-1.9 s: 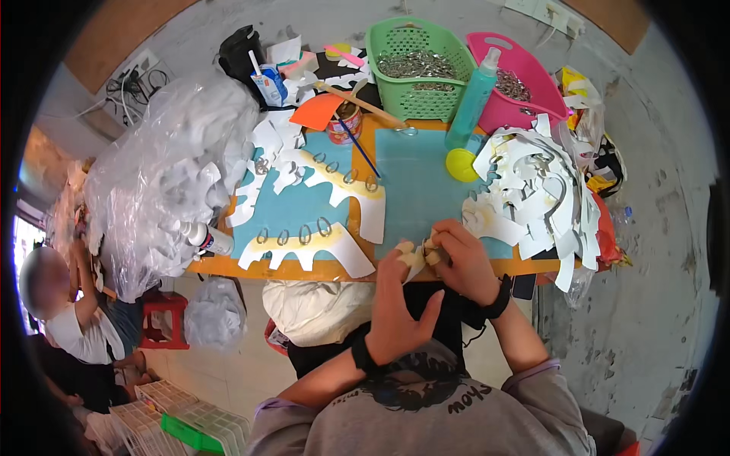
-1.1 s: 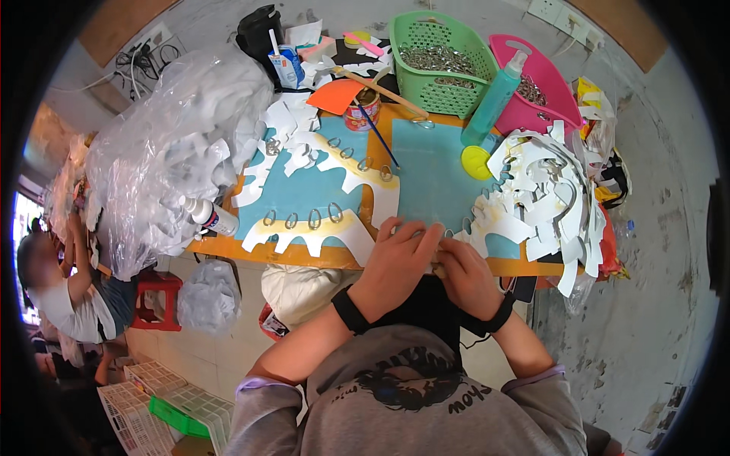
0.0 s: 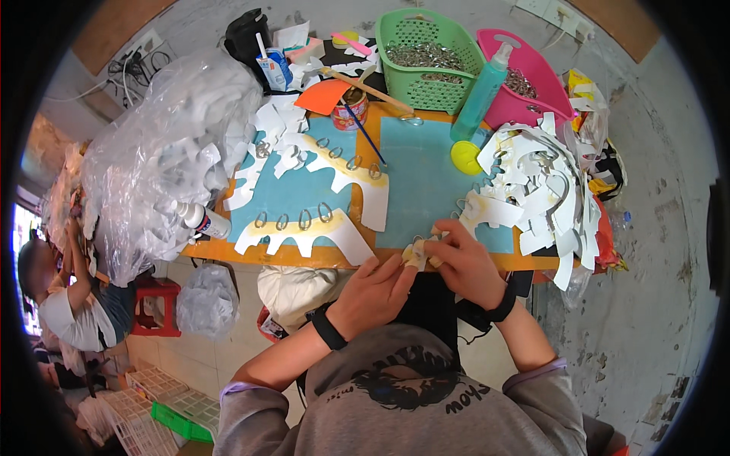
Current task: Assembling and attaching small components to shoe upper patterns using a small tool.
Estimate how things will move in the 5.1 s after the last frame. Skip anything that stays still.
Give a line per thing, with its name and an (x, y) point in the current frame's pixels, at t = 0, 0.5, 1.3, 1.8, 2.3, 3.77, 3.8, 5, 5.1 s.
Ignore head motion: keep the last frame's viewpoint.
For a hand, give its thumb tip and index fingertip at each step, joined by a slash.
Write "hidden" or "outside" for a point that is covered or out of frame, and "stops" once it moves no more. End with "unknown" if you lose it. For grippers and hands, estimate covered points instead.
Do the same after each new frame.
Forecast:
white shoe upper piece with metal loops: (468, 228) (457, 234) stops
left hand: (400, 286)/(413, 263) (400, 284)/(410, 260) (412, 293)/(419, 274) (418, 294)/(424, 280) (418, 298)/(426, 282) (404, 292)/(412, 268) (405, 294)/(414, 269) stops
right hand: (443, 260)/(431, 246) (440, 270)/(434, 255) (448, 276)/(440, 263) (438, 256)/(442, 242) (440, 245)/(450, 225) (437, 274)/(441, 245) (437, 274)/(441, 245) (437, 288)/(426, 267) (438, 289)/(425, 267)

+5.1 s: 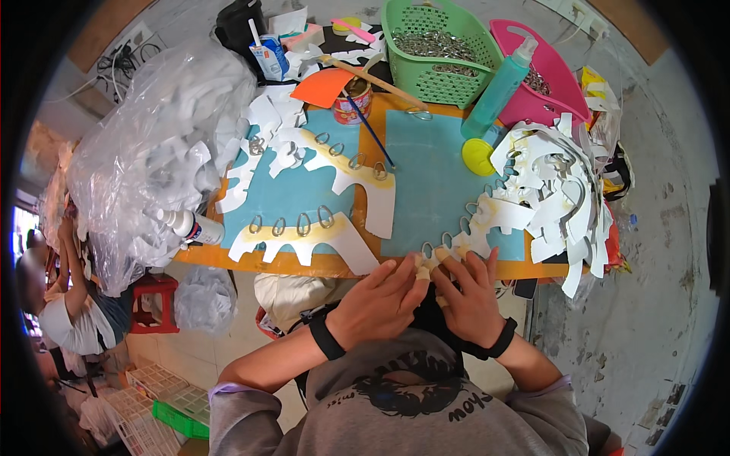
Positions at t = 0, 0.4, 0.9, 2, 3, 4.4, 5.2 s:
left hand: (408, 306)/(418, 277) (400, 302)/(407, 272) (399, 302)/(406, 275) (404, 300)/(408, 270) (417, 304)/(430, 275) (423, 301)/(436, 265) (426, 300)/(440, 272)
right hand: (444, 294)/(432, 273) (449, 291)/(432, 277) (446, 296)/(432, 279) (441, 301)/(429, 279) (438, 301)/(432, 283) (456, 295)/(448, 267) (463, 298)/(454, 270)

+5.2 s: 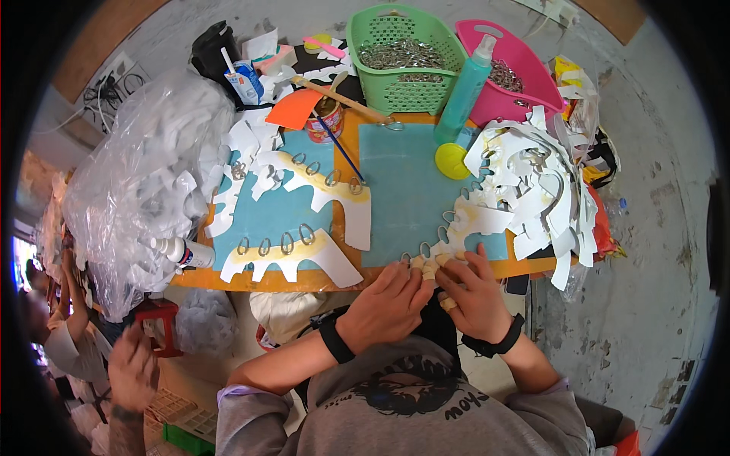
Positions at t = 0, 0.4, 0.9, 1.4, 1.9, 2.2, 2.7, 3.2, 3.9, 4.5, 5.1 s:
white shoe upper piece with metal loops: (445, 249) (445, 248) (443, 250) (442, 249) (443, 249) (444, 251) (444, 251) (432, 261) (426, 282) (426, 287) (423, 288)
left hand: (414, 306)/(423, 278) (415, 304)/(424, 276) (416, 305)/(422, 277) (418, 306)/(421, 277) (417, 305)/(421, 277) (416, 305)/(422, 278) (417, 303)/(425, 272) (397, 297)/(388, 267) (456, 306)/(457, 305) (441, 299)/(444, 294) (449, 314)/(450, 308)
right hand: (450, 301)/(438, 275) (453, 300)/(442, 276) (465, 278)/(461, 250) (451, 280)/(446, 253) (454, 283)/(447, 254) (467, 273)/(459, 247) (473, 236)/(463, 215) (477, 247)/(473, 223) (473, 292)/(473, 274) (469, 300)/(468, 297) (468, 301)/(457, 311)

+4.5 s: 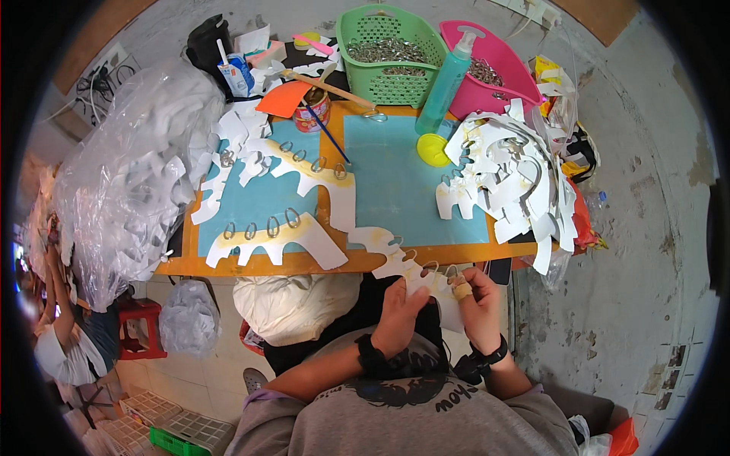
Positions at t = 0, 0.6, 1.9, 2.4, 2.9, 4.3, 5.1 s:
white shoe upper piece with metal loops: (411, 271) (407, 272) (418, 264) (412, 269) (406, 284) (404, 258) (402, 275)
left hand: (426, 281)/(429, 277) (433, 297)/(434, 292) (426, 303)/(424, 299) (409, 275)/(416, 276) (406, 286)/(415, 294) (399, 274)/(404, 283) (405, 283)/(405, 279)
right hand: (453, 284)/(452, 281) (452, 284)/(442, 294) (446, 289)/(437, 291) (439, 294)/(436, 299) (426, 296)/(429, 301) (432, 294)/(433, 284) (425, 301)/(424, 292)

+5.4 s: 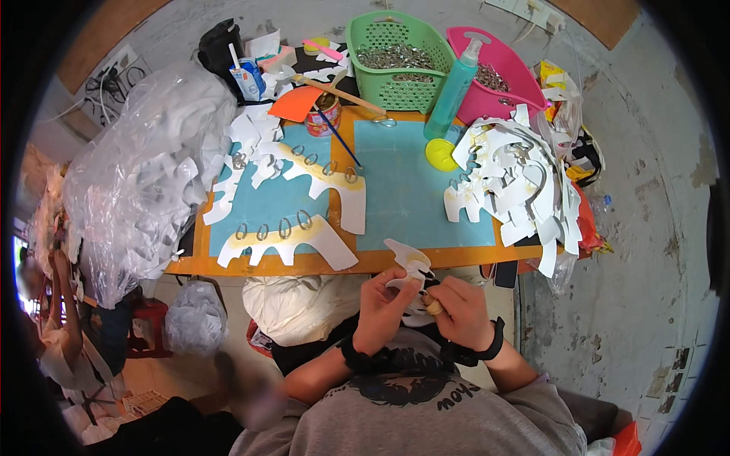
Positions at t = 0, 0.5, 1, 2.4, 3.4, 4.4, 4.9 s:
white shoe upper piece with metal loops: (413, 279) (410, 282) (415, 282) (422, 281) (417, 279) (416, 301) (417, 304)
left hand: (416, 282)/(415, 282) (412, 283)/(415, 285) (420, 288)/(421, 294) (414, 292)/(419, 295) (418, 293)/(418, 285) (411, 296)/(418, 292) (429, 315)/(426, 301)
right hand: (434, 306)/(431, 295) (423, 299)/(422, 297) (433, 292)/(436, 283) (451, 274)/(433, 286) (438, 276)/(426, 281) (432, 299)/(432, 303) (440, 308)/(441, 307)

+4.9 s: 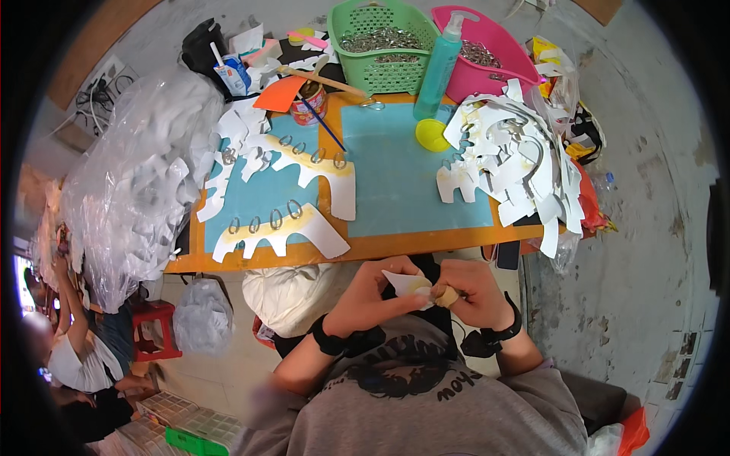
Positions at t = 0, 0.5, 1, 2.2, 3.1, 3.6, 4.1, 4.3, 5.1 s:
white shoe upper piece with metal loops: (413, 290) (403, 282) (408, 278) (416, 282) (413, 267) (403, 275) (411, 278) (418, 286) (420, 275)
left hand: (425, 300)/(422, 285) (414, 277)/(417, 279) (422, 281)/(422, 276) (425, 280)/(414, 234) (409, 254)/(411, 241) (406, 261)/(394, 230) (410, 265)/(397, 270) (402, 260)/(385, 269) (407, 247)/(399, 246)
right hand: (437, 292)/(438, 291) (427, 292)/(433, 291) (436, 286)/(436, 287) (443, 279)/(439, 270) (438, 262)/(439, 250) (429, 280)/(434, 269) (424, 287)/(431, 278) (425, 288)/(424, 271) (432, 265)/(425, 240)

